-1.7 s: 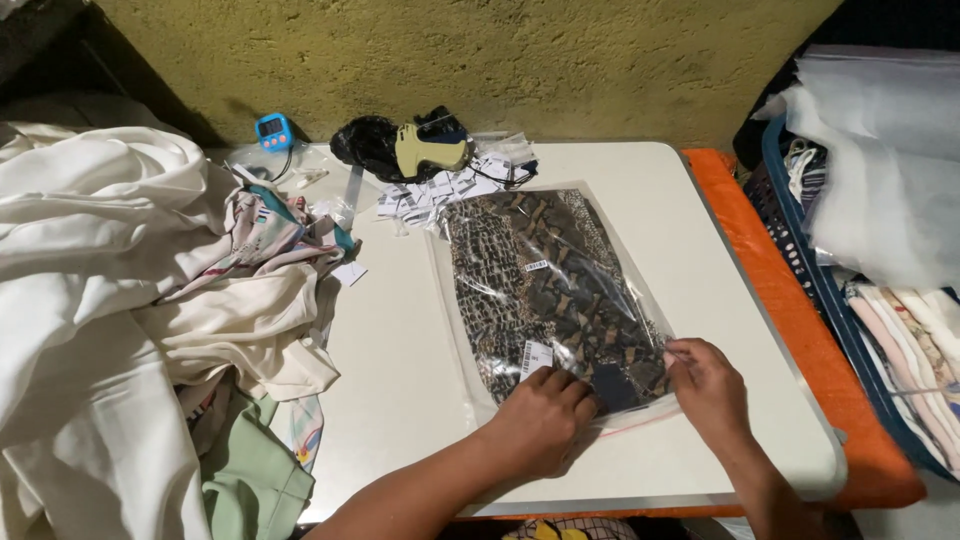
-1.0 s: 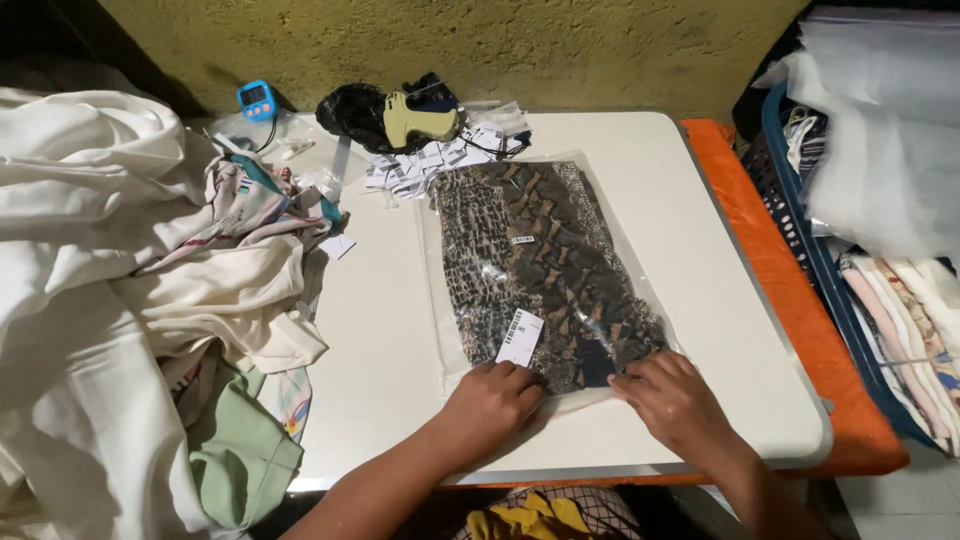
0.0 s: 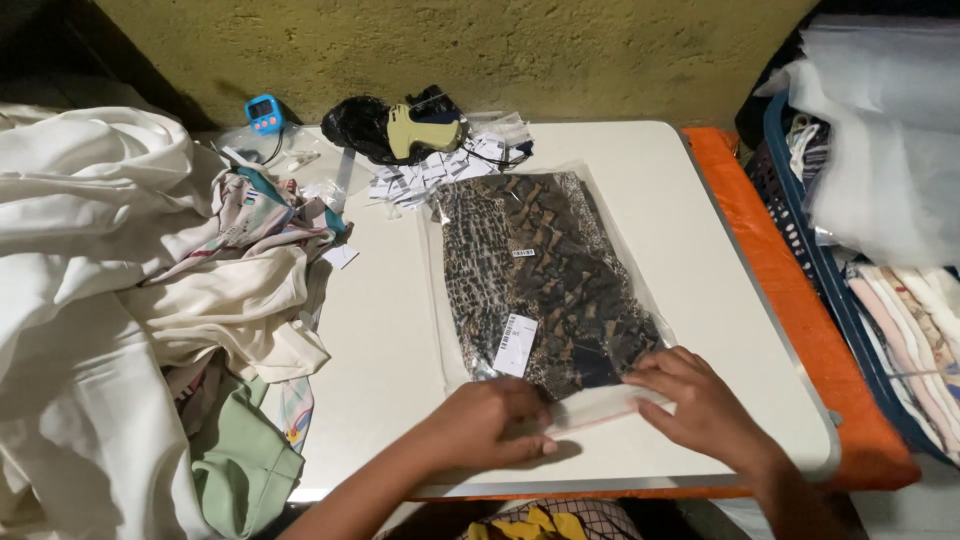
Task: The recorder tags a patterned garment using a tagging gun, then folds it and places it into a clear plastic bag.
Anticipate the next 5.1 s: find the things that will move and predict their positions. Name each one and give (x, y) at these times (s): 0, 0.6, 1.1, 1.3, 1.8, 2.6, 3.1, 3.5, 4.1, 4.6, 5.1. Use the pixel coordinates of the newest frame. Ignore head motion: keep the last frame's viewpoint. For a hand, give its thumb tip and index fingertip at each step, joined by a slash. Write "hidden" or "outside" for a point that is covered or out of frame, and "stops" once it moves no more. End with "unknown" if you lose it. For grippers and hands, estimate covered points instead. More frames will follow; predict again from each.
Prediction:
clear plastic bag with patterned garment: (535, 288) (534, 295) (531, 286) (529, 283) (530, 286) (536, 287) (518, 293) (511, 288) stops
left hand: (557, 430)/(541, 416) (535, 324)/(510, 272) (529, 331)/(516, 273) (563, 411)/(567, 345) (561, 392)/(555, 376) (574, 412)/(568, 403) (521, 405)/(510, 399) (583, 391)/(576, 393) (589, 391)/(593, 383) (589, 396)/(591, 386) (593, 399)/(592, 390)
right hand: (642, 396)/(625, 373) (571, 312)/(583, 267) (597, 337)/(599, 307) (621, 406)/(599, 368) (614, 389)/(606, 366) (642, 405)/(626, 390) (624, 399)/(620, 393) (627, 392)/(624, 377) (628, 396)/(630, 391) (631, 398)/(626, 390) (623, 404)/(623, 394)

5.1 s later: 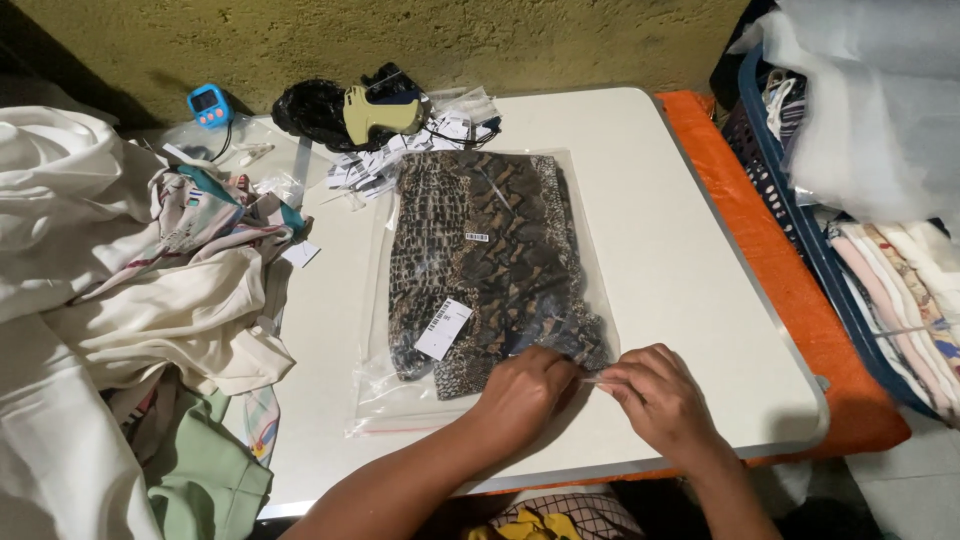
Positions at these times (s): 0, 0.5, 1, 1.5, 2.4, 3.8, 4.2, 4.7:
clear plastic bag with patterned garment: (483, 273) (483, 275) (484, 275) (485, 274) (489, 278) (497, 277) stops

